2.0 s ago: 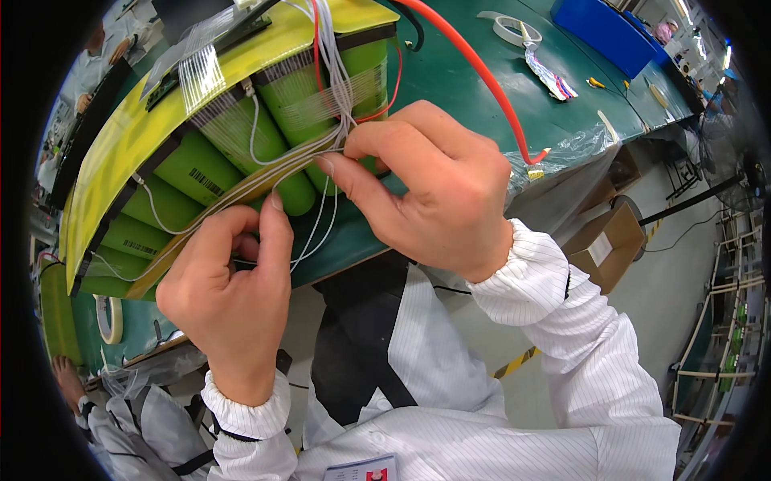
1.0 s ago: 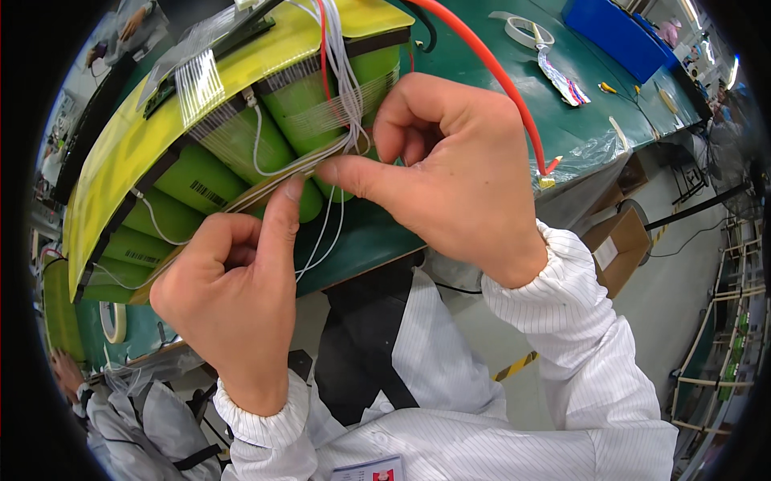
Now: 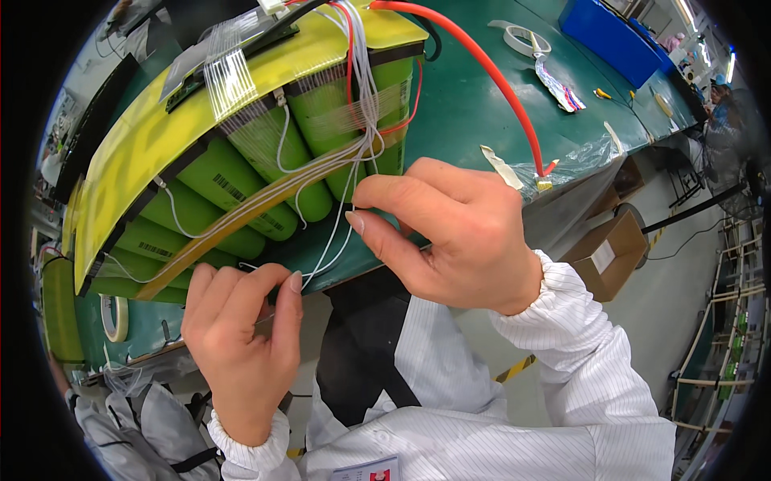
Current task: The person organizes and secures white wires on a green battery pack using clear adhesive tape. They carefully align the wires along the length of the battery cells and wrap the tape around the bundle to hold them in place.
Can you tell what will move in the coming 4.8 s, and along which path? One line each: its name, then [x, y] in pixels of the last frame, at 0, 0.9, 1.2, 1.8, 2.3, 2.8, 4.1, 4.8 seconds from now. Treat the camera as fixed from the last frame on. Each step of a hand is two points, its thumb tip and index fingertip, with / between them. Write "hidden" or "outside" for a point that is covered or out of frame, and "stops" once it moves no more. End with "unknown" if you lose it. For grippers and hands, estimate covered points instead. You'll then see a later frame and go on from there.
white wire bundle: [342, 153] [342, 153] [333, 161] [325, 163] [301, 177] [299, 177] hidden [309, 176]
white wire: [329, 244] [289, 244] [264, 241] [240, 218] [213, 240] [195, 257] [198, 254] [190, 258]
left hand: [292, 283]/[286, 276] [248, 298]/[240, 291] [227, 288]/[220, 284] [201, 264]/[190, 271] [181, 277]/[172, 281] [167, 289]/[157, 295] stops
right hand: [364, 215]/[364, 202] [365, 189]/[365, 177] [351, 181]/[356, 165] [336, 186]/[360, 179] [319, 196]/[352, 187] [314, 187]/[345, 175] unknown

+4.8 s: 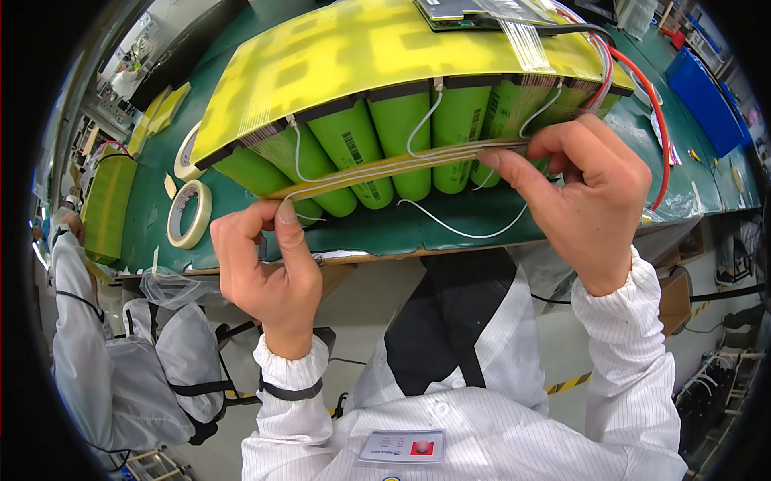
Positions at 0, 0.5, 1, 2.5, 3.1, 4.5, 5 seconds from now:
white wire bundle: [494, 146] [492, 146] [493, 147] [524, 140] [522, 139] [518, 141] [526, 139]
white wire: [487, 237] [487, 237] [487, 237] [478, 214] [476, 188] [466, 172] [461, 193]
left hand: [287, 203]/[277, 211] [286, 205]/[242, 213] [308, 197]/[219, 183] [414, 242]/[408, 226] [378, 221]/[375, 203] [363, 207]/[356, 201] [373, 233]/[367, 225]
right hand: [499, 157]/[539, 154] [501, 156]/[541, 157] [496, 163]/[537, 163] [567, 201]/[579, 186] [539, 162]/[548, 150] [536, 161]/[551, 151] [550, 169]/[574, 168]

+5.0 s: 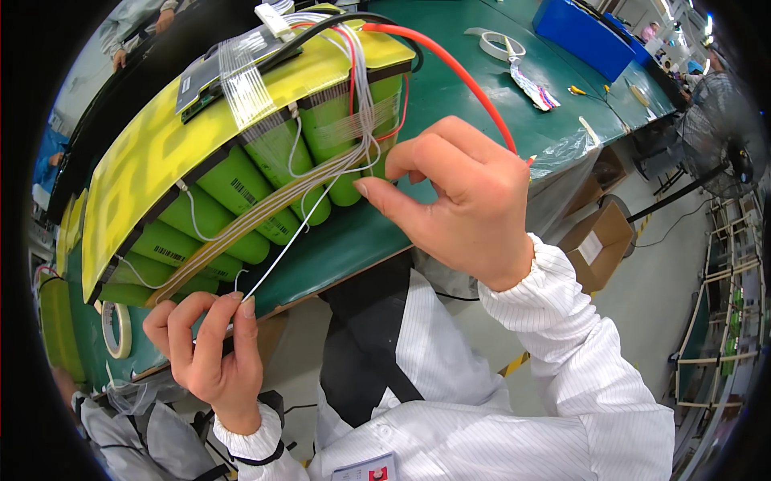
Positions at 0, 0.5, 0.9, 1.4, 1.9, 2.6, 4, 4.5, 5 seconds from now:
white wire bundle: [342, 160] [342, 160] [342, 160] [342, 160] [342, 160] [342, 160] [316, 175] [319, 171] [321, 169]
white wire: [289, 243] [303, 237] [328, 232] [332, 211] [357, 221] [359, 228] [279, 224] [258, 218] [256, 217]
left hand: [244, 301]/[233, 298] [248, 304]/[239, 300] [298, 288]/[285, 272] [326, 228]/[311, 214] [349, 252]/[344, 237] [331, 208]/[336, 180] [235, 276]/[228, 272] [206, 272]/[197, 271] [199, 270]/[193, 273]
right hand: [380, 179]/[399, 169] [384, 170]/[390, 158] [378, 169]/[378, 162] [351, 181]/[358, 164] [357, 184]/[358, 172] [361, 201]/[382, 175] [346, 187]/[346, 170] [342, 180]/[350, 164] [343, 175]/[353, 158]

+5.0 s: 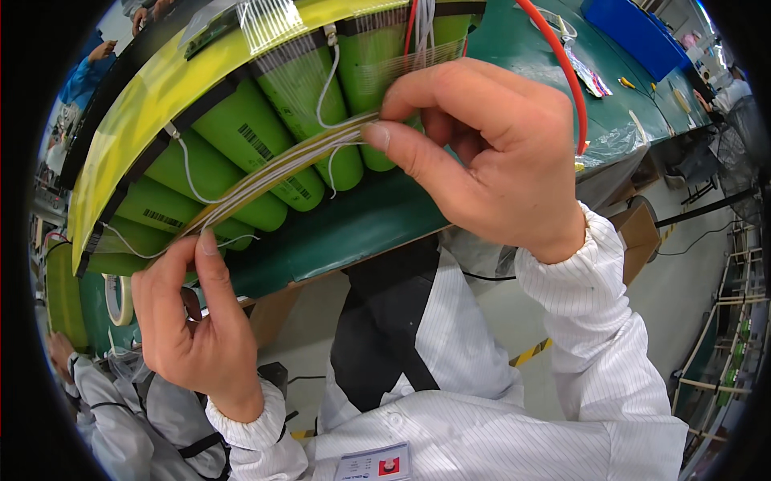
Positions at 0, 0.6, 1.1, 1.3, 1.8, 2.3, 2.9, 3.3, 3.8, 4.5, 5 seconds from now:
white wire bundle: [353, 126] [355, 128] [365, 123] [353, 127] [368, 121] [372, 124] [371, 120] [370, 122] [371, 123] [372, 124] [383, 123]
white wire: [271, 178] [262, 190] [283, 198] [274, 195] [312, 215] [338, 215] [356, 204] [360, 201] [380, 184] stops
left hand: [202, 238]/[195, 241] [209, 262]/[196, 258] [220, 250]/[207, 244] [211, 258]/[202, 251] [223, 282]/[221, 266] [243, 221]/[233, 192] [299, 177]/[299, 147] [301, 162]/[297, 146] [301, 157]/[293, 149] [316, 165]/[312, 144] [327, 159]/[319, 147]
right hand: [381, 135]/[395, 115] [389, 128]/[403, 112] [396, 142]/[409, 118] [384, 143]/[398, 120] [409, 145]/[405, 133] [427, 139]/[416, 122] [419, 133]/[420, 114] [415, 131]/[424, 116] [413, 137]/[434, 122] [411, 120]/[431, 104] [437, 108]/[450, 87]

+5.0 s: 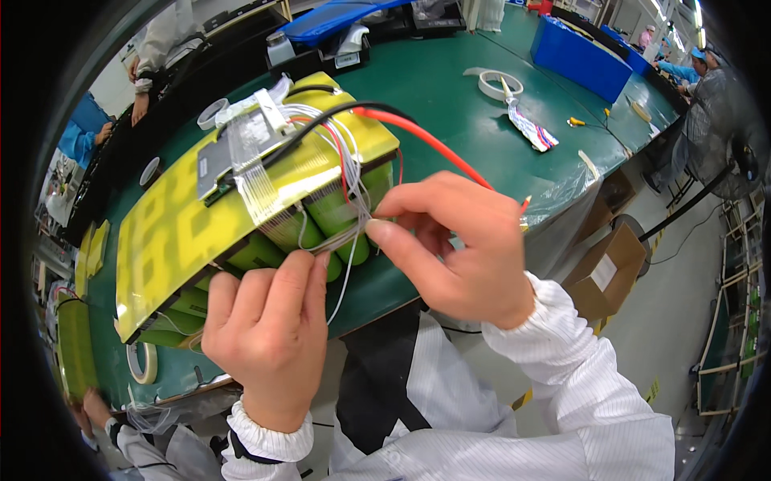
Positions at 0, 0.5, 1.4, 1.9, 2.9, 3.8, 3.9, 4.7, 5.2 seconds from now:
white wire bundle: [345, 237] [350, 231] [355, 222] [338, 232] [338, 235] [335, 230] [335, 230] [327, 231] [340, 228]
white wire: [346, 281] [346, 281] [346, 281] [346, 281] [346, 281] [346, 281] [330, 313] [276, 290] [289, 283]
left hand: [311, 263]/[303, 259] [320, 261]/[326, 238] [332, 245]/[326, 239] [318, 253]/[285, 271] [306, 257]/[299, 245] [297, 344]/[281, 326] [286, 346]/[277, 330] [233, 330]/[225, 327] [228, 334]/[222, 329]
right hand: [379, 223]/[385, 208] [368, 150]/[385, 146] [361, 151]/[375, 143] [363, 226]/[383, 219] [356, 231]/[379, 233] [389, 247]/[392, 233] [373, 260]/[362, 244] [348, 241]/[358, 233] [378, 230]/[385, 210]

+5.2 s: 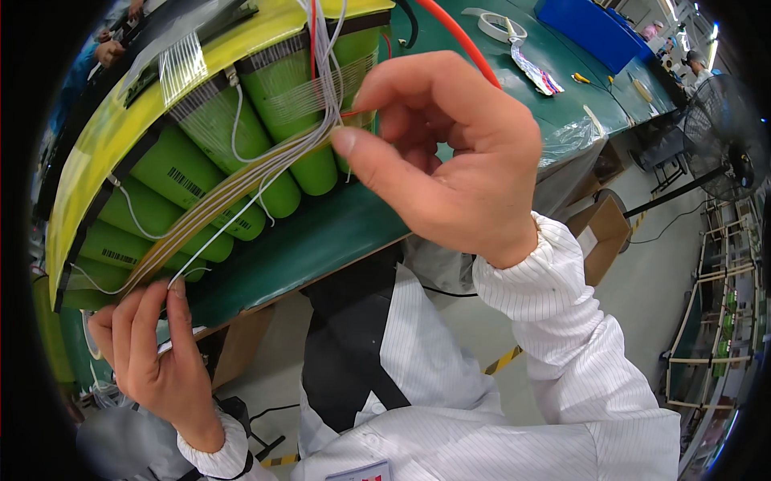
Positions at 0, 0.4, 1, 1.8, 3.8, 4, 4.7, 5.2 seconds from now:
white wire bundle: [307, 141] [293, 148] [293, 143] [278, 154] [288, 138] stops
white wire: [235, 216] [228, 226] [233, 227] [208, 216] [169, 254] [186, 239] [202, 226] [202, 226]
left hand: [169, 290]/[161, 283] [170, 289]/[162, 283] [192, 283]/[182, 288] [171, 266]/[162, 293] [137, 319]/[135, 331] [137, 320]/[133, 329] [155, 239]/[53, 287] unknown
right hand: [358, 144]/[370, 112] [335, 150]/[354, 129] [313, 162]/[338, 141] [302, 173]/[322, 163] [191, 273]/[205, 269] [222, 288]/[219, 278] [271, 340]/[275, 330] [256, 191]/[270, 196]

